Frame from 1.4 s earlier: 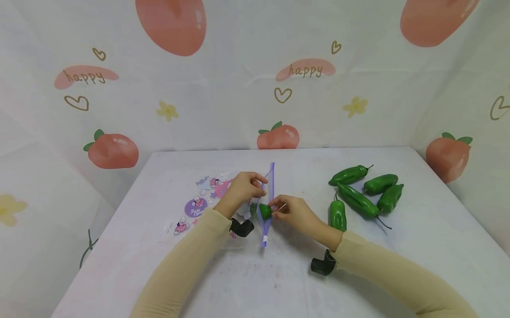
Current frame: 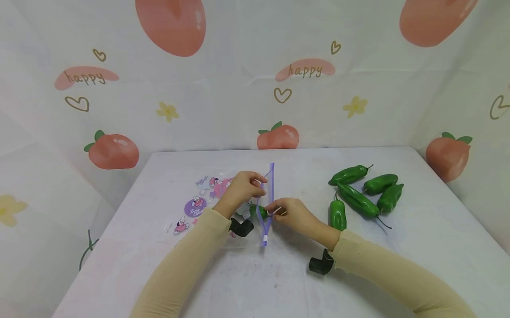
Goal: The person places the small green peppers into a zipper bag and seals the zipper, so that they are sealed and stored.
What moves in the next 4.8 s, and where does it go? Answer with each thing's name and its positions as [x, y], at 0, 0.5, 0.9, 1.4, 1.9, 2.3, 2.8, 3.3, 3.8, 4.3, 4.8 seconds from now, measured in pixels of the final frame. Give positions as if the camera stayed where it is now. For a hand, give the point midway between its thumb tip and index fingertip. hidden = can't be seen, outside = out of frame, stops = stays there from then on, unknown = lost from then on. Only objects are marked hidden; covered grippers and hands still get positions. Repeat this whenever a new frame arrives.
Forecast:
right hand: [269, 215] [268, 217] [268, 217] [269, 213] [279, 203] [291, 195] [313, 187] [326, 189] [329, 194] [332, 200] [336, 208]

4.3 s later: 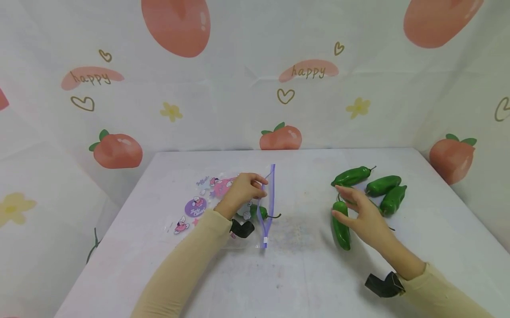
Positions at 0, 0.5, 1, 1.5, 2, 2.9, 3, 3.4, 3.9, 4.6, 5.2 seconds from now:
right hand: [334, 201] [339, 209] [342, 217] [341, 221] [340, 223] [337, 226] stops

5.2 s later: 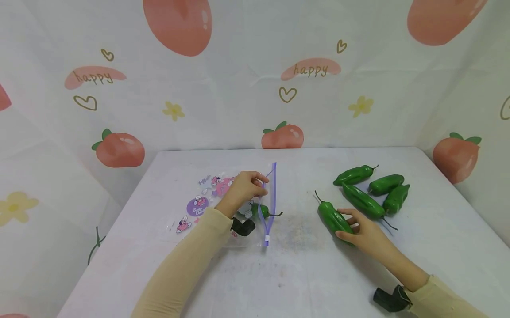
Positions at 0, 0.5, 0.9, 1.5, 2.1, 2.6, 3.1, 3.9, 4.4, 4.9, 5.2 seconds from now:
small green pepper: [335, 222] [334, 222] [334, 221] [334, 220] [332, 218] [328, 216] [321, 216] [311, 221] [307, 223] stops
right hand: [337, 224] [336, 224] [336, 224] [335, 221] [333, 220] [330, 217] [323, 218] [312, 223] [308, 226] [305, 228] [304, 229]

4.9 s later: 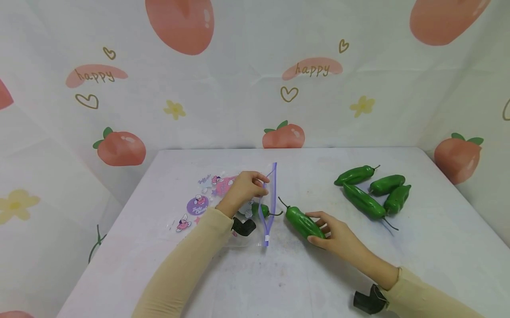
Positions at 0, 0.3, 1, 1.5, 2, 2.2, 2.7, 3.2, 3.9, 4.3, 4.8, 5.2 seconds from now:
small green pepper: [304, 224] [304, 224] [299, 224] [295, 225] [291, 225] [289, 224] [286, 222] [285, 221] [284, 220] [284, 220] [283, 219] [279, 216]
right hand: [305, 228] [305, 228] [300, 229] [296, 229] [293, 229] [291, 229] [289, 226] [287, 226] [289, 227] [288, 225] [287, 224] [287, 221]

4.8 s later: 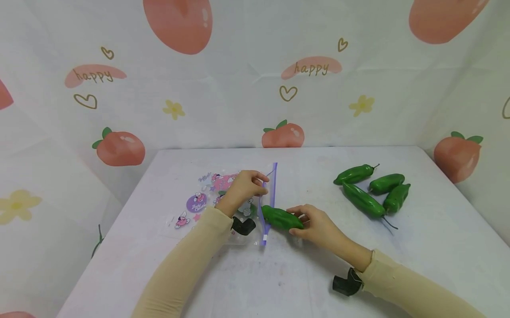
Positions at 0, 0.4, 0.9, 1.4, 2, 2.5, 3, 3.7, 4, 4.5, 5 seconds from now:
small green pepper: [282, 218] [278, 216] [276, 215] [272, 213] [268, 210] [265, 210] [262, 208] [259, 207] stops
right hand: [287, 224] [287, 221] [286, 220] [285, 218] [282, 218] [278, 218] [274, 218] [271, 220] [270, 221] [268, 222] [269, 218]

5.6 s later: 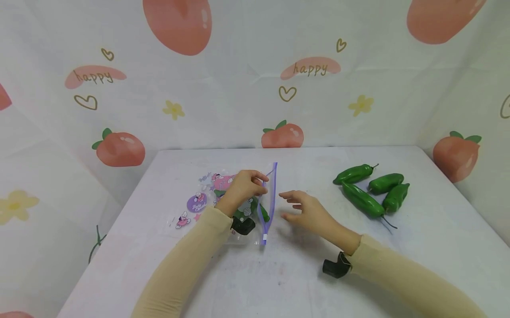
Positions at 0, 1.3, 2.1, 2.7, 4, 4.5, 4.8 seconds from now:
right hand: [278, 207] [318, 185] [345, 177] [364, 181] [363, 193] stops

